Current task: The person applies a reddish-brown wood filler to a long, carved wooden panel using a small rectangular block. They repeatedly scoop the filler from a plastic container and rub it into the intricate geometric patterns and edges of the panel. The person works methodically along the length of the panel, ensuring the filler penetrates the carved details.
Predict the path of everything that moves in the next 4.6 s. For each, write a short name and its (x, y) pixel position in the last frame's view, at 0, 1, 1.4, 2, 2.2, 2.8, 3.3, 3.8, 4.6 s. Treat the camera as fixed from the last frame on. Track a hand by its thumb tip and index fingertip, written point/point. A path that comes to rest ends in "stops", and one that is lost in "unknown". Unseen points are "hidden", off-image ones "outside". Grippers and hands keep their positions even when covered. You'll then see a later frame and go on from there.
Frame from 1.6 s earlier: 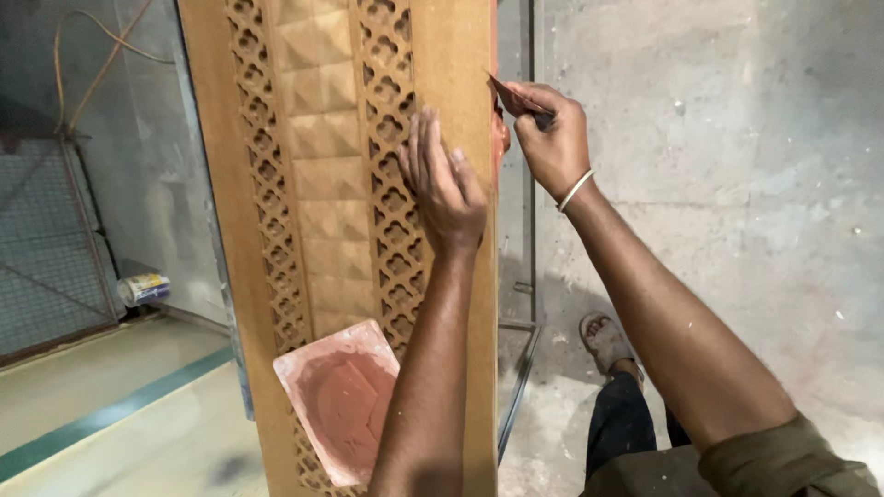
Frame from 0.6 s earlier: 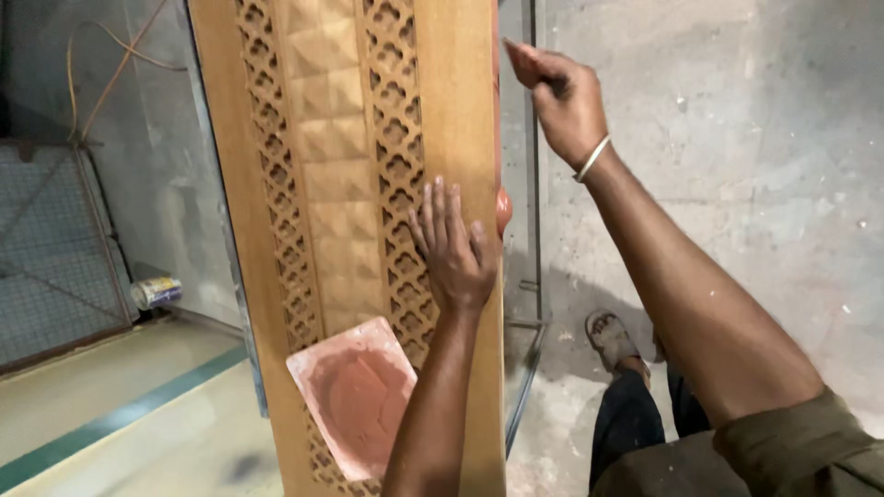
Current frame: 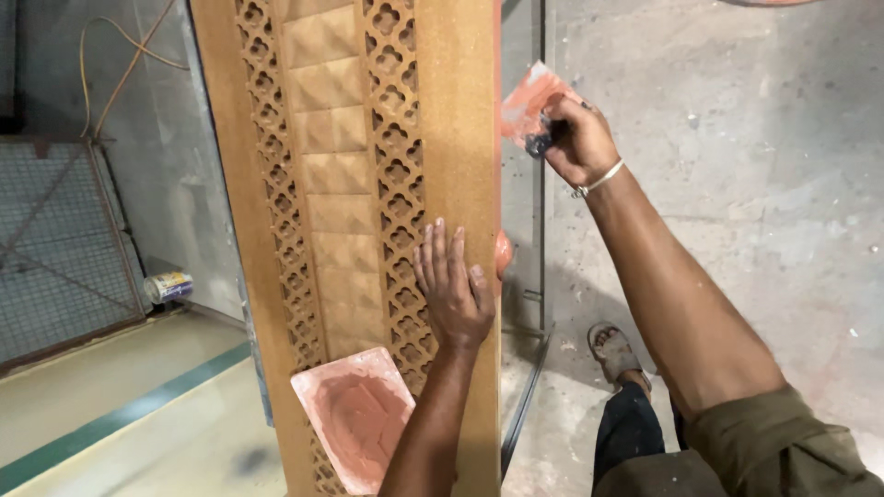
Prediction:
small rectangular putty scraper with black grip: (536, 108) (512, 230) (522, 195) (510, 334) (537, 287) (534, 353) (515, 334) (538, 410) outside
left hand: (474, 266)/(457, 229) (472, 268)/(456, 231) (468, 266)/(454, 230) (468, 361)/(456, 324) (475, 370)/(463, 332) (477, 417)/(473, 372) (478, 424)/(469, 385) (471, 426)/(470, 388) (468, 427)/(469, 390)
right hand: (551, 111)/(543, 97) (510, 224)/(502, 201) (533, 210)/(503, 188) (512, 348)/(503, 323) (546, 301)/(530, 272) (540, 369)/(529, 347) (528, 350)/(513, 329) (542, 426)/(534, 405) outside

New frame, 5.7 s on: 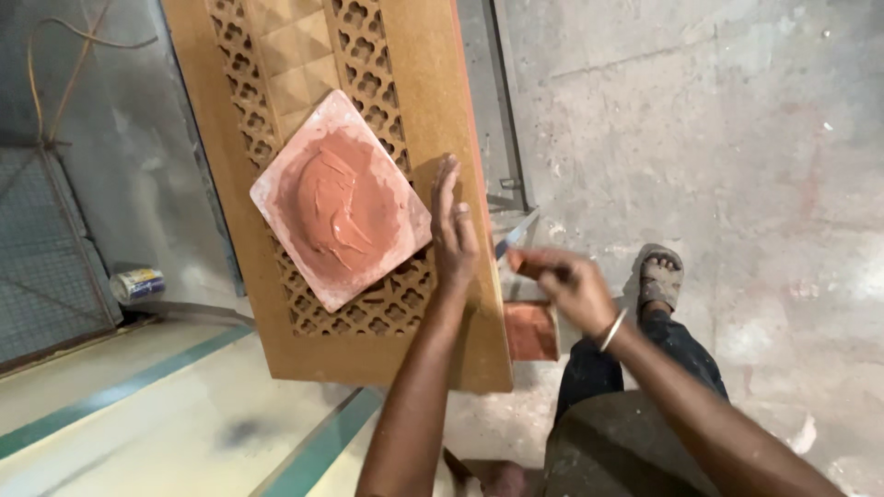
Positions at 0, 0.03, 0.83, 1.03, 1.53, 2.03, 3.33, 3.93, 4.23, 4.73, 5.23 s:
small rectangular putty scraper with black grip: (533, 265) (536, 258) (531, 281) (520, 293) (529, 284) (511, 284) (519, 372) (531, 397) (527, 364) (534, 386) (518, 450)
left hand: (459, 202)/(454, 161) (462, 202)/(456, 161) (465, 204)/(464, 163) (468, 203)/(466, 164) (464, 196)/(464, 156) (468, 199)/(464, 158) (462, 278)/(458, 232) (469, 277)/(465, 229) (469, 279)/(464, 230) (515, 424)/(525, 409) (508, 476)/(506, 449)
right hand: (541, 278)/(523, 258) (547, 276)/(530, 257) (531, 285)/(529, 285) (520, 279)/(521, 296) (536, 274)/(538, 279) (518, 278)/(516, 283) (530, 388)/(525, 367) (540, 413)/(528, 380) (530, 383)/(529, 361) (565, 398)/(546, 390) (552, 384)/(519, 338)

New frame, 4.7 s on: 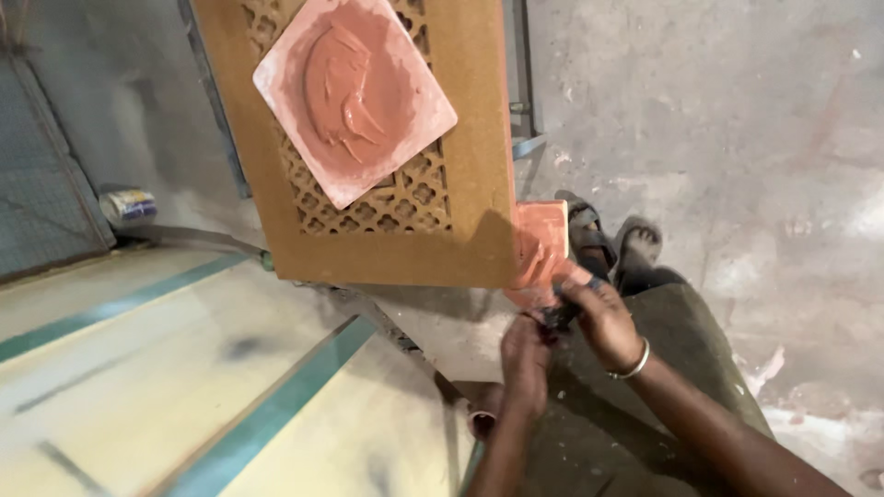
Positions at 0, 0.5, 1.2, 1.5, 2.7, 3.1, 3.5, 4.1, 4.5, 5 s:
small rectangular putty scraper with black grip: (540, 280) (519, 341) (552, 314) (545, 324) (543, 342) (554, 349) (551, 339) (523, 341) stops
left hand: (519, 314)/(529, 302) (508, 363)/(507, 340) (528, 317)/(535, 298) (518, 326)/(526, 302) (517, 334)/(533, 314) (527, 334)/(545, 315) (525, 322)/(539, 316) (496, 336)/(512, 314) (502, 334)/(518, 312) (502, 331)/(516, 311)
right hand: (570, 290)/(551, 284) (557, 280)/(528, 236) (607, 348)/(568, 337) (555, 250)/(534, 230) (563, 313)/(527, 306) (582, 355)/(542, 341) (583, 352)/(546, 334) (530, 274)/(525, 251) (535, 282)/(522, 256) (535, 243)/(518, 210)

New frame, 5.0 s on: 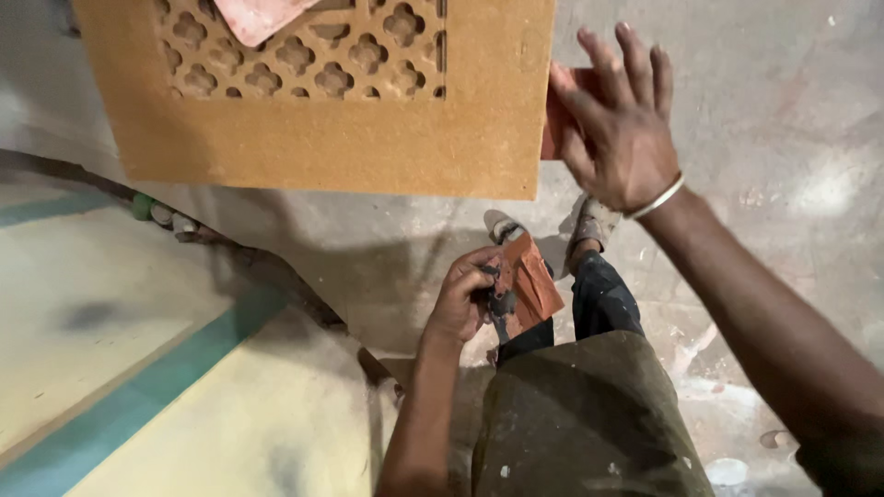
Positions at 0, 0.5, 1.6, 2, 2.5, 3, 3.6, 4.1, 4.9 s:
small rectangular putty scraper with black grip: (524, 287) (538, 304) (676, 361) (572, 416) (273, 349) (132, 336) (43, 183) outside outside
left hand: (486, 276)/(506, 250) (507, 278)/(530, 251) (608, 338)/(661, 290) (505, 348)/(542, 362) (189, 332)/(216, 332) (10, 297)/(35, 237) outside outside outside
right hand: (569, 129)/(550, 72) (616, 310)/(567, 279) outside (708, 437)/(603, 403) outside outside (206, 201)/outside outside outside

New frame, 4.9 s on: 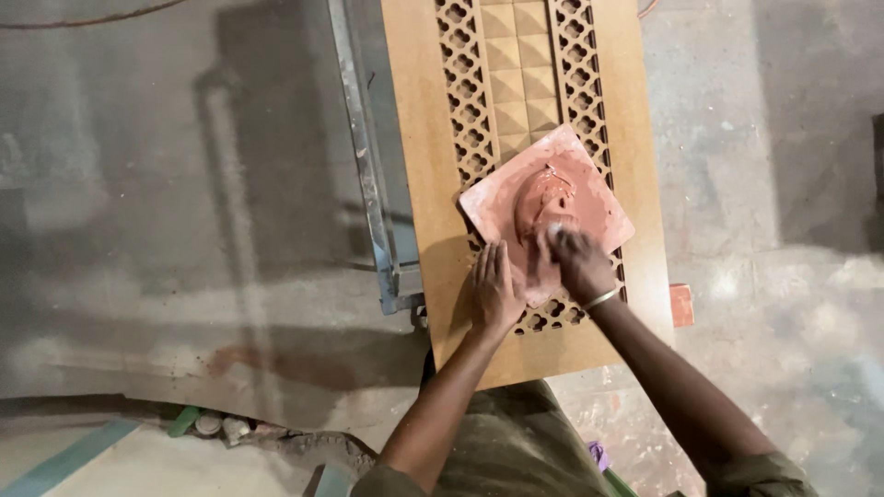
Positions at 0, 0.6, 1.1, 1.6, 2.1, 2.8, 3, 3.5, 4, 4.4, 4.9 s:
small rectangular putty scraper with black grip: (550, 243) (531, 247) (555, 268) (523, 250) (557, 244) (531, 280) (564, 246) (528, 379) (461, 419) (478, 374) (533, 372)
left hand: (515, 274)/(500, 241) (507, 278)/(492, 239) (508, 269)/(492, 234) (506, 274)/(494, 242) (504, 302)/(502, 277) (494, 309)/(496, 286) (498, 315)/(500, 294) (435, 341)/(436, 318) (423, 355)/(431, 363) (419, 348)/(434, 357) (418, 349)/(430, 355)
right hand: (565, 255)/(550, 235) (541, 253)/(534, 244) (554, 273)/(547, 266) (531, 262)/(525, 251) (570, 257)/(563, 242) (547, 284)/(536, 269) (567, 252)/(562, 241) (536, 391)/(527, 369) (467, 424)/(461, 403) (481, 385)/(480, 374) (538, 386)/(531, 365)

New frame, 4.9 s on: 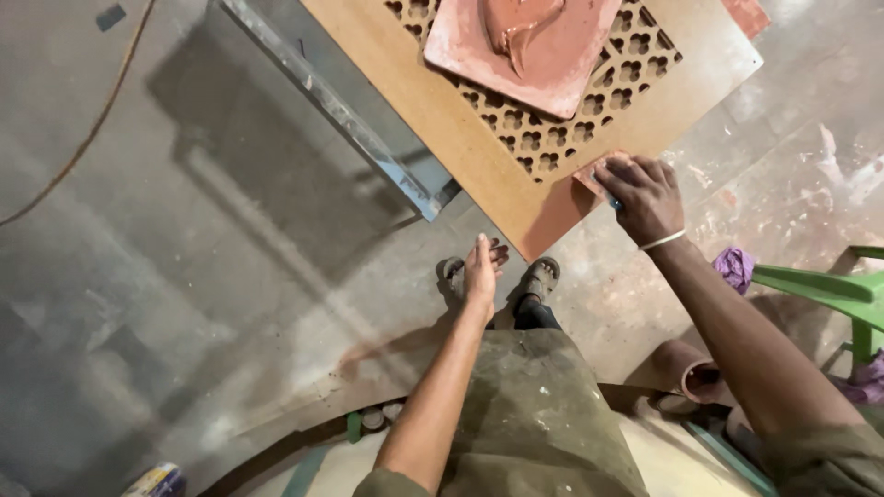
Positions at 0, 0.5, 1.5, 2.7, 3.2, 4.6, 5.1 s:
small rectangular putty scraper with black grip: (602, 177) (617, 162) (614, 198) (736, 13) (723, 23) (739, 67) (736, 15)
left hand: (479, 237)/(496, 240) (472, 229)/(487, 232) (521, 190)/(513, 170) (662, 116)/(651, 88) (672, 102)/(650, 70) (666, 99)/(646, 66) (660, 109)/(641, 82)
right hand: (616, 188)/(595, 171) (627, 173)/(623, 149) (630, 207)/(617, 187) (760, 24)/(734, 6) (741, 16)/(717, 6) (747, 67)/(735, 64) (746, 25)/(729, 14)

